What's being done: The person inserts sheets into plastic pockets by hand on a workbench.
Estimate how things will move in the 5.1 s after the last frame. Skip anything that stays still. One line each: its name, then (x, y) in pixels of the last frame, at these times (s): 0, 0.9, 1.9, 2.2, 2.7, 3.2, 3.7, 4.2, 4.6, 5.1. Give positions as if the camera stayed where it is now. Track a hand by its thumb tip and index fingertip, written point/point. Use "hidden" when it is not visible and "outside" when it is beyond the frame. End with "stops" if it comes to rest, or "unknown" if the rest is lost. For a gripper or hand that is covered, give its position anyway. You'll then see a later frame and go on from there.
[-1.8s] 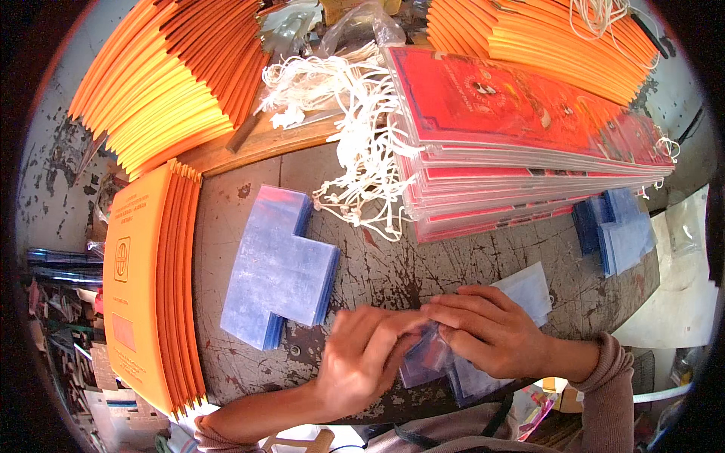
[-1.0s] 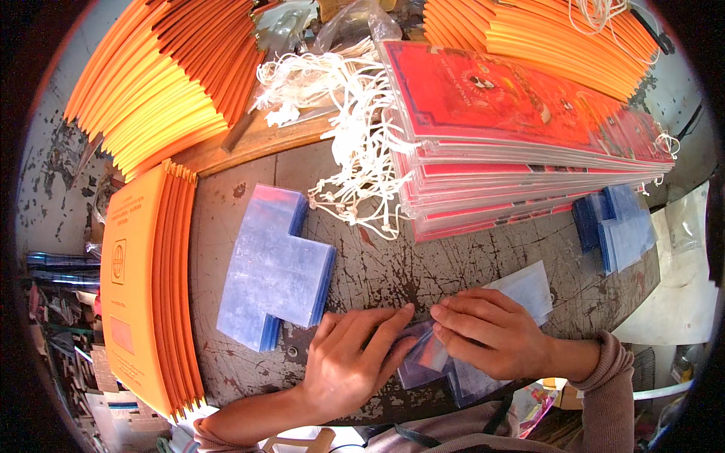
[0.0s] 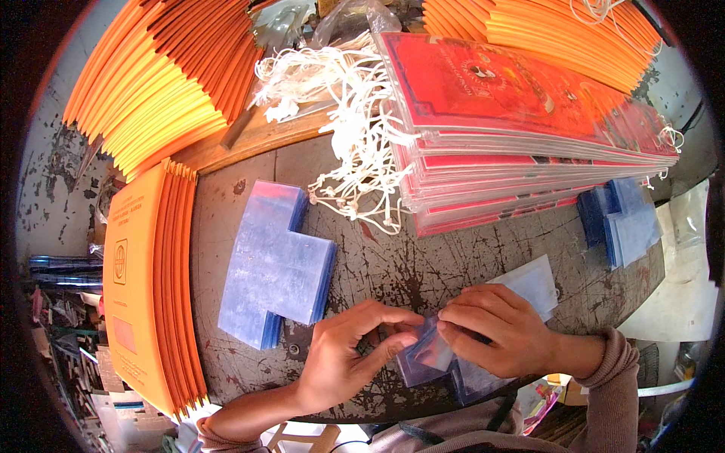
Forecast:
translucent T-shaped plastic sheets: (473, 333) (472, 332) (470, 333) (470, 332) (470, 332) (470, 333) (469, 332) (473, 326) (483, 335) (607, 273)
left hand: (407, 339)/(411, 320) (402, 336)/(406, 329) (404, 343)/(409, 333) (408, 343)/(409, 335) (402, 337)/(407, 328) (402, 344)/(404, 333) (408, 343)/(407, 337) (410, 338)/(406, 322) (412, 340)/(403, 304) (439, 370)/(432, 330)

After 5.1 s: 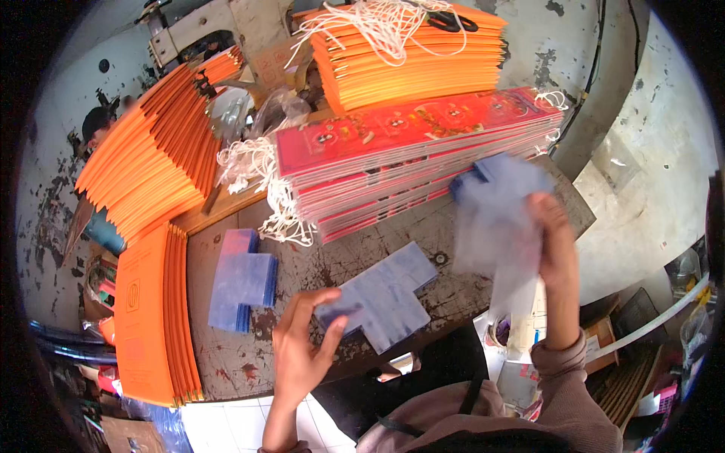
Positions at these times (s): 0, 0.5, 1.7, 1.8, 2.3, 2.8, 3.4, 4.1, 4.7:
translucent T-shaped plastic sheets: (498, 232) (504, 184) (504, 184) (504, 184) (504, 184) (504, 184) (504, 184) hidden hidden
translucent T-shaped plastic sheets: (383, 294) (383, 294) (390, 313) (387, 313) (388, 310) (386, 307) (529, 228) (521, 184) (513, 182)
left hand: (346, 320)/(331, 289) (344, 316)/(329, 285) (340, 327)/(332, 304) (338, 323)/(329, 309) (339, 327)/(334, 297) (337, 328)/(334, 314) (349, 324)/(337, 313) (379, 299)/(375, 271) (512, 212)/(480, 163)
right hand: (533, 200)/(530, 199) (409, 273)/(411, 242) (370, 315)/(358, 297) (364, 314)/(355, 300) (371, 323)/(366, 316) (376, 317)/(372, 310) (557, 195)/(557, 200) (539, 181)/(566, 175) (541, 169)/(543, 181)

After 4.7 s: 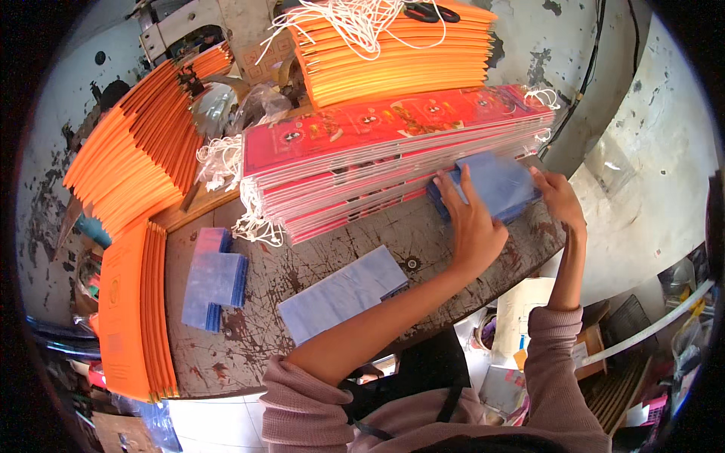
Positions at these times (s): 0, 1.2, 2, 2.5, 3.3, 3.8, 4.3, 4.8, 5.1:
left hand: (494, 216)/(459, 165) (448, 251)/(439, 176) (307, 323)/(296, 307) (314, 335)/(308, 319) (307, 342)/(304, 325) (308, 331)/(302, 310) (312, 343)/(305, 328) (306, 331)/(302, 310) (308, 336)/(306, 318)
right hand: (527, 172)/(530, 185) (547, 212)/(531, 147) (324, 326)/(309, 295) (331, 326)/(319, 305) (343, 332)/(327, 315) stops

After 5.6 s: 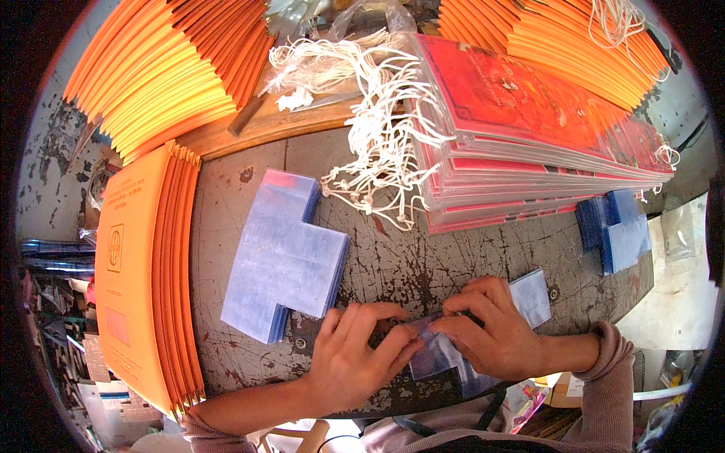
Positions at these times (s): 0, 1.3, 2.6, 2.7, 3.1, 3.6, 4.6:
left hand: (413, 348)/(414, 327) (407, 349)/(411, 329) (406, 355)/(414, 341) (412, 358)/(417, 343) (408, 347)/(415, 324) stops
right hand: (449, 344)/(436, 326) (452, 358)/(446, 343) (455, 359)/(442, 335) stops

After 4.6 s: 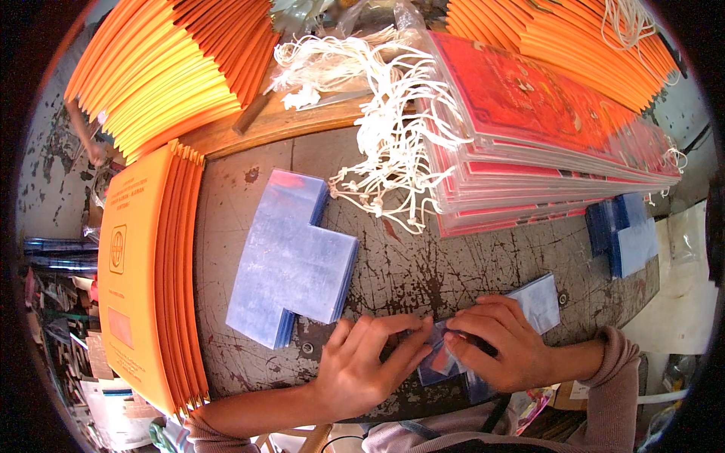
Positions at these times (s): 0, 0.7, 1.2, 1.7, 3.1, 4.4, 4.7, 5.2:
left hand: (417, 349)/(423, 327) (418, 348)/(420, 329) (412, 353)/(418, 339) (416, 349)/(423, 325) (417, 356)/(423, 339) (417, 356)/(422, 334) (411, 349)/(418, 332) (414, 347)/(411, 339)

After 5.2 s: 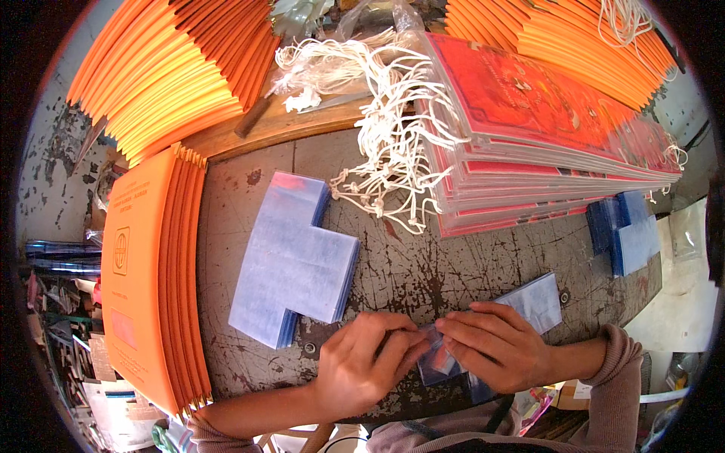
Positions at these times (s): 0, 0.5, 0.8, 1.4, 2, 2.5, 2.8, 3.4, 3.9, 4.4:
translucent T-shaped plastic sheets: (487, 333) (490, 333) (485, 328) (487, 322) (485, 314) (486, 317) (487, 317) (488, 318) (489, 323) (487, 317)
left hand: (417, 347)/(414, 339) (416, 346)/(426, 329) (415, 331)/(426, 305) (416, 313)/(424, 295) (415, 302)/(416, 281) (407, 314)/(420, 289) (403, 318)/(424, 290) (406, 316)/(418, 290) (413, 318)/(412, 297) (400, 323)/(416, 294)
right hand: (459, 366)/(450, 344) (459, 358)/(451, 339) (453, 341)/(448, 326) (454, 326)/(448, 314) (457, 308)/(450, 299) (455, 309)/(446, 303) (457, 308)/(447, 301) (459, 305)/(452, 297) (458, 308)/(455, 304) (460, 305)/(459, 303)

